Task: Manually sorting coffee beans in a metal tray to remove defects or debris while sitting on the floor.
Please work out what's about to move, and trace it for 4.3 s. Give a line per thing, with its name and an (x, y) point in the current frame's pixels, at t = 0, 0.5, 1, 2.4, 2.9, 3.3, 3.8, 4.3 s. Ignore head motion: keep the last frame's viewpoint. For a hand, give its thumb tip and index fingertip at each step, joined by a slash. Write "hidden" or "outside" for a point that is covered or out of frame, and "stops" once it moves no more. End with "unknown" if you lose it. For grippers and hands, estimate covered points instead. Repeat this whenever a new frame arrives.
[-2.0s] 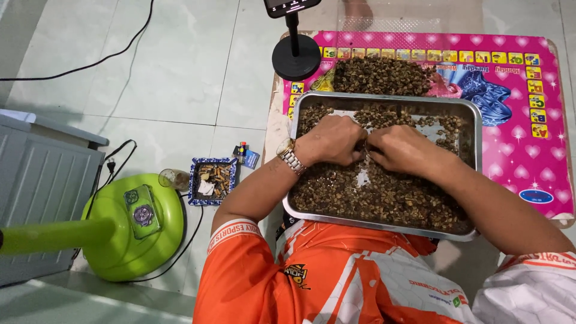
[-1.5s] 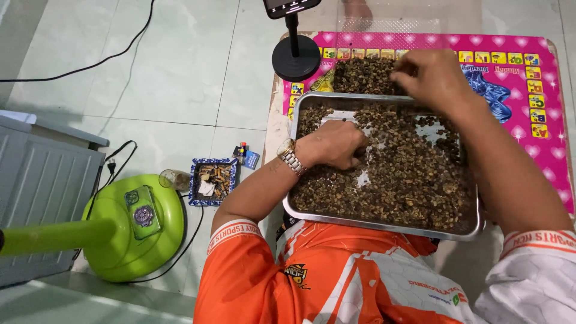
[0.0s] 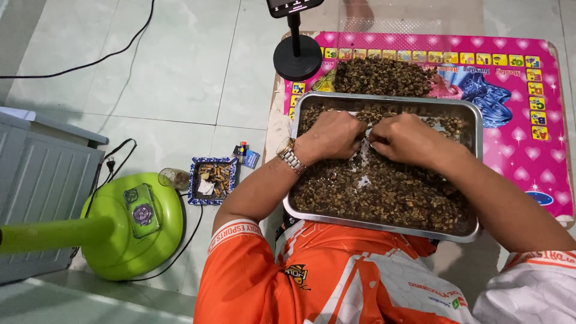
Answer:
left hand: (355, 142)/(351, 137) (355, 143)/(350, 139) (355, 153)/(351, 143) (348, 155)/(348, 150) (352, 142)/(349, 139) stops
right hand: (378, 143)/(380, 140) (397, 80)/(400, 69) (369, 173)/(366, 160) (373, 163)/(378, 154) (364, 162)/(359, 163) (384, 115)/(388, 121) (389, 105)/(387, 95) (369, 170)/(369, 153)

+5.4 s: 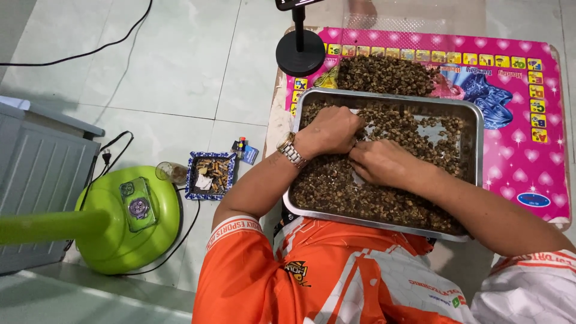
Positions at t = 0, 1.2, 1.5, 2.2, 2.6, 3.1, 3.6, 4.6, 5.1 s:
left hand: (354, 138)/(349, 133) (351, 134)/(348, 133) (354, 136)/(348, 133) (350, 133)/(348, 127) (347, 155)/(344, 139) (349, 176)/(358, 176) (367, 140)/(370, 144) (368, 137)/(362, 139) (374, 131)/(374, 131)
right hand: (357, 162)/(357, 162) (386, 79)/(384, 56) (389, 130)/(388, 122) (371, 140)/(371, 137) (358, 164)/(369, 135) (371, 183)/(371, 169) (388, 137)/(387, 135) (383, 143)/(381, 138) (385, 132)/(384, 129)

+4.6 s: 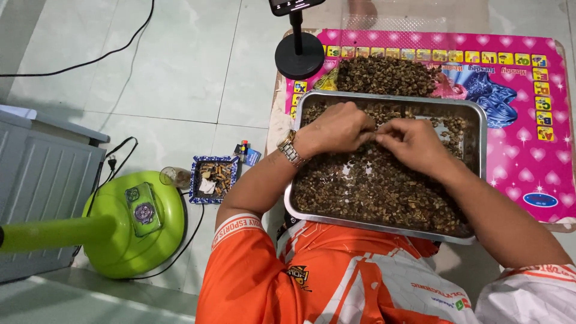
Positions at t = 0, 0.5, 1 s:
small dark coffee bean: (374, 134) (378, 129) (392, 115)
left hand: (367, 137)/(361, 139) (373, 131)/(373, 131) (361, 137)/(364, 135)
right hand: (382, 143)/(381, 138) (384, 131)/(383, 129) (397, 119)/(396, 113)

